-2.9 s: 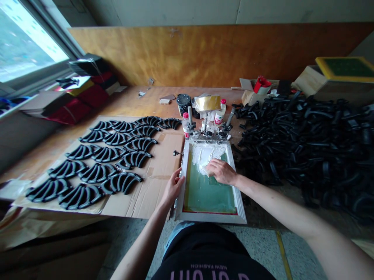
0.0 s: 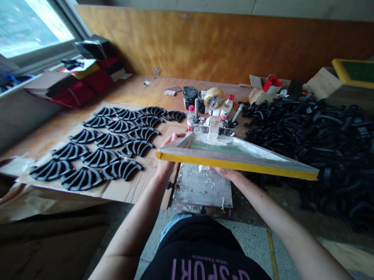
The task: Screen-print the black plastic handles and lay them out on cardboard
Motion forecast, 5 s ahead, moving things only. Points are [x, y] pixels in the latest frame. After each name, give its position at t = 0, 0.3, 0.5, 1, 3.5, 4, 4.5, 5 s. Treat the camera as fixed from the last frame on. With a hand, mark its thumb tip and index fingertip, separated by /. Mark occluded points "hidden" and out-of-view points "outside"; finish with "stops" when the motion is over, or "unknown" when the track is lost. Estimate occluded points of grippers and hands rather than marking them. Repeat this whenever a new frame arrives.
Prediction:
screen-printing frame with green mesh: [224, 152] [215, 172] [212, 175] [210, 175] [232, 140] [213, 175] [212, 175] [217, 174]
small ink squeegee: [214, 128] [214, 128] [214, 128] [214, 157] [219, 123] [218, 137] [214, 156] [216, 133]
black plastic handle: [209, 168] hidden hidden hidden hidden [159, 172] stops
left hand: [176, 135]/[185, 138] [181, 155]/[185, 157] [185, 169]/[183, 160] [186, 170]/[183, 163] [177, 133]/[185, 132] [186, 170]/[182, 162] [186, 170]/[183, 164] [184, 163]/[184, 160]

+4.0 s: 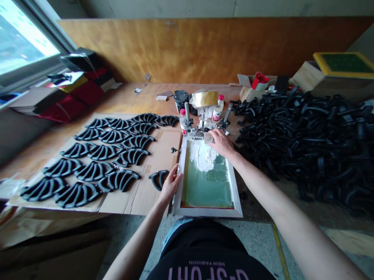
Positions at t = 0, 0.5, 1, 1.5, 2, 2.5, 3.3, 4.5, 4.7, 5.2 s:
screen-printing frame with green mesh: [207, 177] [207, 176] [210, 176] [220, 141] [216, 140] [216, 140] [212, 171] [208, 176] [211, 173] [217, 142]
small ink squeegee: [209, 138] [206, 158] [206, 136] [208, 126] [208, 126] [208, 126] [208, 126] [205, 139] [208, 128] [208, 128]
black plastic handle: hidden hidden hidden [209, 161] [156, 186] [150, 186] stops
black plastic handle: hidden hidden hidden hidden hidden [228, 163] hidden hidden hidden [205, 160]
left hand: [182, 174]/[178, 166] [182, 174]/[179, 168] [178, 168]/[178, 164] [173, 145]/[180, 144] [150, 185]/[156, 191] [155, 175]/[155, 182] [170, 158]/[178, 160] [177, 169]/[178, 164] [169, 159]/[178, 161] [192, 163]/[197, 165]
right hand: [211, 143]/[211, 134] [211, 163]/[208, 165] [210, 139]/[207, 128] [213, 164]/[211, 159] [245, 168]/[244, 163] [235, 161]/[233, 159] [234, 146]/[231, 142] [207, 143]/[204, 133] [220, 131]/[219, 121] [207, 168]/[208, 165]

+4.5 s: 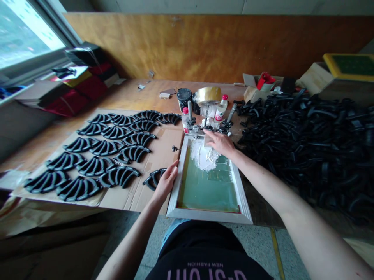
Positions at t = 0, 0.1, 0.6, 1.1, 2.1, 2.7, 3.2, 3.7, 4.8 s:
screen-printing frame with green mesh: [209, 177] [212, 174] [219, 143] [219, 143] [214, 170] [209, 177] [210, 177] [227, 141] [231, 132]
small ink squeegee: [208, 139] [212, 128] [212, 128] [212, 128] [212, 128] [207, 167] [206, 151] [208, 125] hidden
black plastic handle: hidden hidden [207, 161] [146, 193] [141, 191] stops
black plastic handle: hidden hidden hidden hidden hidden hidden hidden [211, 162] [143, 199]
left hand: [178, 168]/[179, 164] [170, 158]/[179, 160] [194, 163]/[199, 165] [147, 189]/[150, 196] [171, 157]/[180, 159] [182, 176]/[180, 171] [181, 176]/[178, 169] [168, 134]/[177, 136] [140, 199]/[151, 199]
right hand: [209, 143]/[206, 133] [223, 131]/[223, 122] [208, 168]/[209, 166] [248, 162]/[242, 162] [235, 147]/[231, 144] [212, 167]/[210, 169] [207, 154]/[203, 149] [225, 153]/[223, 148] [165, 187]/[163, 185]

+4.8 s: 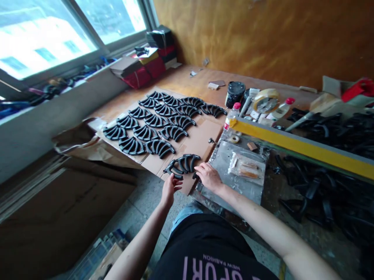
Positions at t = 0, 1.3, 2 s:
black plastic handle: [176, 168] [175, 164] [175, 160]
right hand: [197, 173]/[195, 170] [184, 166]/[189, 164] [179, 171]/[181, 165]

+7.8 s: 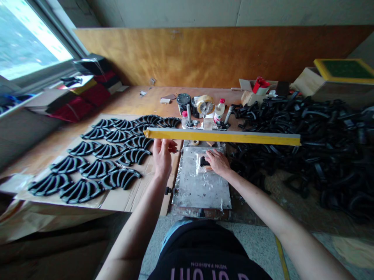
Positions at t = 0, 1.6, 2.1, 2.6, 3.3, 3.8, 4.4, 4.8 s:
screen-printing frame with green mesh: [219, 137] [210, 165] [215, 152] [206, 176] [206, 176] [207, 177] [215, 151] [216, 138]
small ink squeegee: [209, 124] [209, 124] [209, 124] [209, 124] [203, 156] [203, 166] [208, 126] [208, 126]
black plastic handle: [207, 163] hidden [206, 164] hidden hidden hidden hidden [196, 170]
left hand: [166, 138]/[169, 142] [172, 153]/[177, 155] [171, 142]/[176, 142] [176, 167]/[179, 168] [181, 176]/[181, 171] [181, 176]/[180, 172] [168, 143]/[174, 142] [194, 172]/[198, 175]

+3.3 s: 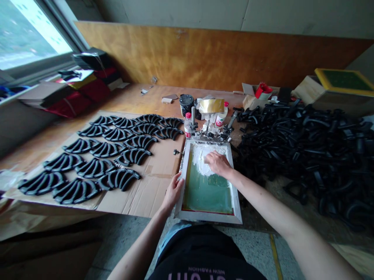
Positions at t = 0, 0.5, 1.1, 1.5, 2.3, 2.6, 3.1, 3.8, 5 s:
screen-printing frame with green mesh: [209, 180] [210, 181] [223, 158] [225, 144] [225, 144] [227, 143] [218, 172] [208, 181] [224, 144]
small ink squeegee: [207, 160] [210, 172] [218, 132] [218, 132] [218, 132] [218, 132] [218, 132] [211, 168] [216, 129]
black plastic handle: hidden hidden hidden [199, 174] [165, 179] stops
black plastic handle: hidden hidden hidden hidden [219, 163] [211, 166] hidden hidden [211, 166]
left hand: [183, 180]/[182, 174] [184, 179]/[182, 174] [175, 147]/[180, 145] [197, 176]/[201, 179] [170, 168]/[168, 170] [175, 144]/[178, 149] [175, 156]/[184, 159] [185, 179]/[182, 171] [191, 156]/[194, 158]
right hand: [212, 162]/[208, 163] [210, 172]/[208, 173] [234, 150]/[233, 149] [206, 180]/[205, 179] [224, 161]/[225, 161] [214, 166]/[218, 162] [235, 158]/[233, 155] [214, 168]/[211, 171] [215, 169]/[215, 165]

